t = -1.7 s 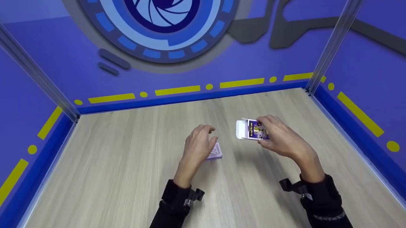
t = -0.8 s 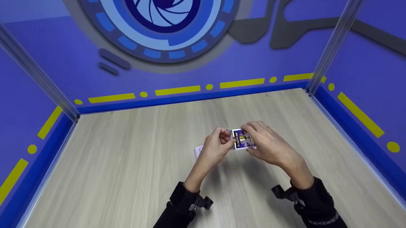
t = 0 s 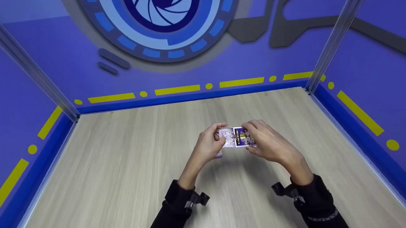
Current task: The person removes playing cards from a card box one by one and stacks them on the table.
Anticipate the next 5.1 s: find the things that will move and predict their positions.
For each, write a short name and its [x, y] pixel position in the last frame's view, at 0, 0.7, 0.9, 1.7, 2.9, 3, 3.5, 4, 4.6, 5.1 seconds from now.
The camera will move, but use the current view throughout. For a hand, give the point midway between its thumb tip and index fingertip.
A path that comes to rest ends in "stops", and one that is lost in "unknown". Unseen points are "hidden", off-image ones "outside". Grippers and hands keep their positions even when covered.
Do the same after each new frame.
purple card box: [245, 136] [248, 135] [251, 131] [258, 124] [257, 127] [257, 127] [256, 127] [257, 127] [254, 129] [245, 134]
playing card with patterned back: [226, 137] [224, 136] [223, 133] [202, 133] [209, 151] [209, 150] [211, 150] [213, 150] [202, 150] [202, 150]
left hand: [228, 135] [227, 141] [222, 138] [205, 136] [209, 153] [209, 154] [213, 154] [212, 154] [222, 135] [233, 137]
right hand: [246, 139] [249, 138] [253, 134] [261, 128] [259, 131] [259, 131] [258, 131] [259, 131] [257, 132] [247, 138]

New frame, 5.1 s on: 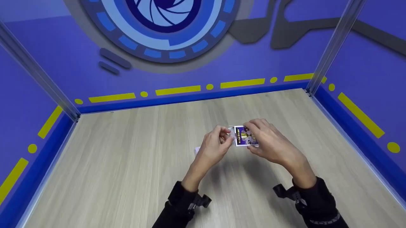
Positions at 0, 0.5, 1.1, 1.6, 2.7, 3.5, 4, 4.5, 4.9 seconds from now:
playing card with patterned back: hidden hidden [228, 139] [226, 139] [207, 134] [211, 146] [211, 150] stops
left hand: [233, 138] [233, 141] [229, 137] [230, 142] [207, 137] [209, 149] [209, 153] [211, 154] [210, 156]

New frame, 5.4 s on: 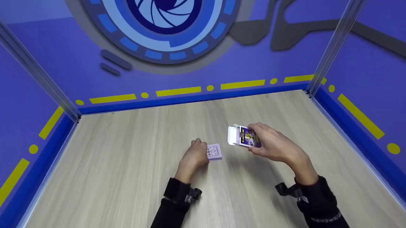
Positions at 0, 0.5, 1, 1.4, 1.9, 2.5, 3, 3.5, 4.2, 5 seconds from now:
purple card box: [248, 137] [248, 137] [244, 139] [242, 140] [244, 139] [245, 139] [247, 136] [257, 129] stops
playing card with patterned back: [211, 151] [201, 152] [201, 152] [201, 152] [201, 152] [201, 152] [201, 152] [201, 152] [201, 152] hidden
playing card with patterned back: hidden hidden hidden hidden [225, 142] [224, 141] [218, 141] [199, 134] [205, 146] [211, 152]
left hand: [208, 158] [212, 138] [230, 140] [231, 141] [228, 136] [232, 143] [224, 144] [204, 135] [208, 147] [210, 153]
right hand: [250, 141] [250, 140] [246, 142] [244, 143] [245, 141] [246, 142] [248, 140] [259, 133] stops

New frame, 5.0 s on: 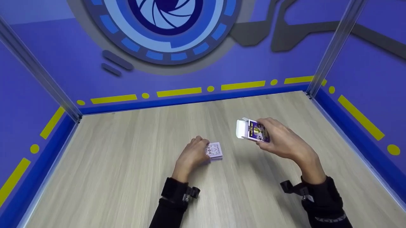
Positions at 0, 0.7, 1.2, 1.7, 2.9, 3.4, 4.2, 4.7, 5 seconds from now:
purple card box: [256, 131] [256, 131] [256, 131] [254, 131] [242, 139] [245, 138] [247, 136] [253, 132] [253, 132]
playing card with patterned back: hidden hidden hidden hidden hidden [227, 138] [225, 138] [202, 129] [201, 132]
left hand: [210, 153] [211, 157] [211, 155] [226, 133] [231, 140] [227, 135] [223, 142] [201, 133] [201, 137]
right hand: [259, 135] [258, 135] [258, 135] [256, 134] [244, 142] [246, 141] [248, 140] [254, 135] [255, 136]

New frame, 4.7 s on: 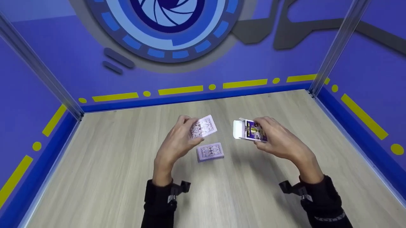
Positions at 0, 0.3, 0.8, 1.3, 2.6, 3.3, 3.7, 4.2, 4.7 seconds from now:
purple card box: [254, 130] [254, 131] [254, 131] [253, 132] [253, 132] [250, 132] [246, 134] stops
playing card with patterned back: [203, 127] [203, 131] [210, 141] [212, 146] [213, 150] [200, 151] stops
left hand: [203, 132] [202, 135] [209, 145] [212, 150] [213, 154] [234, 134] [233, 134] [233, 136] [231, 133]
right hand: [256, 134] [257, 134] [256, 135] [255, 135] [256, 135] [251, 134] [247, 136] stops

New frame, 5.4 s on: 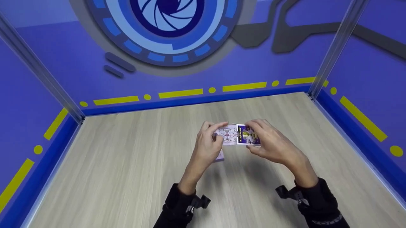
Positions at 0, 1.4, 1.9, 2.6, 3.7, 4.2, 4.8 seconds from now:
playing card with patterned back: [227, 135] [204, 134] [206, 139] [214, 147] [214, 152] [214, 153] hidden
left hand: [225, 132] [205, 137] [207, 142] [214, 150] [214, 156] [214, 148] [230, 138]
right hand: [249, 137] [257, 133] [255, 134] [255, 135] [255, 136] [255, 135] [247, 139]

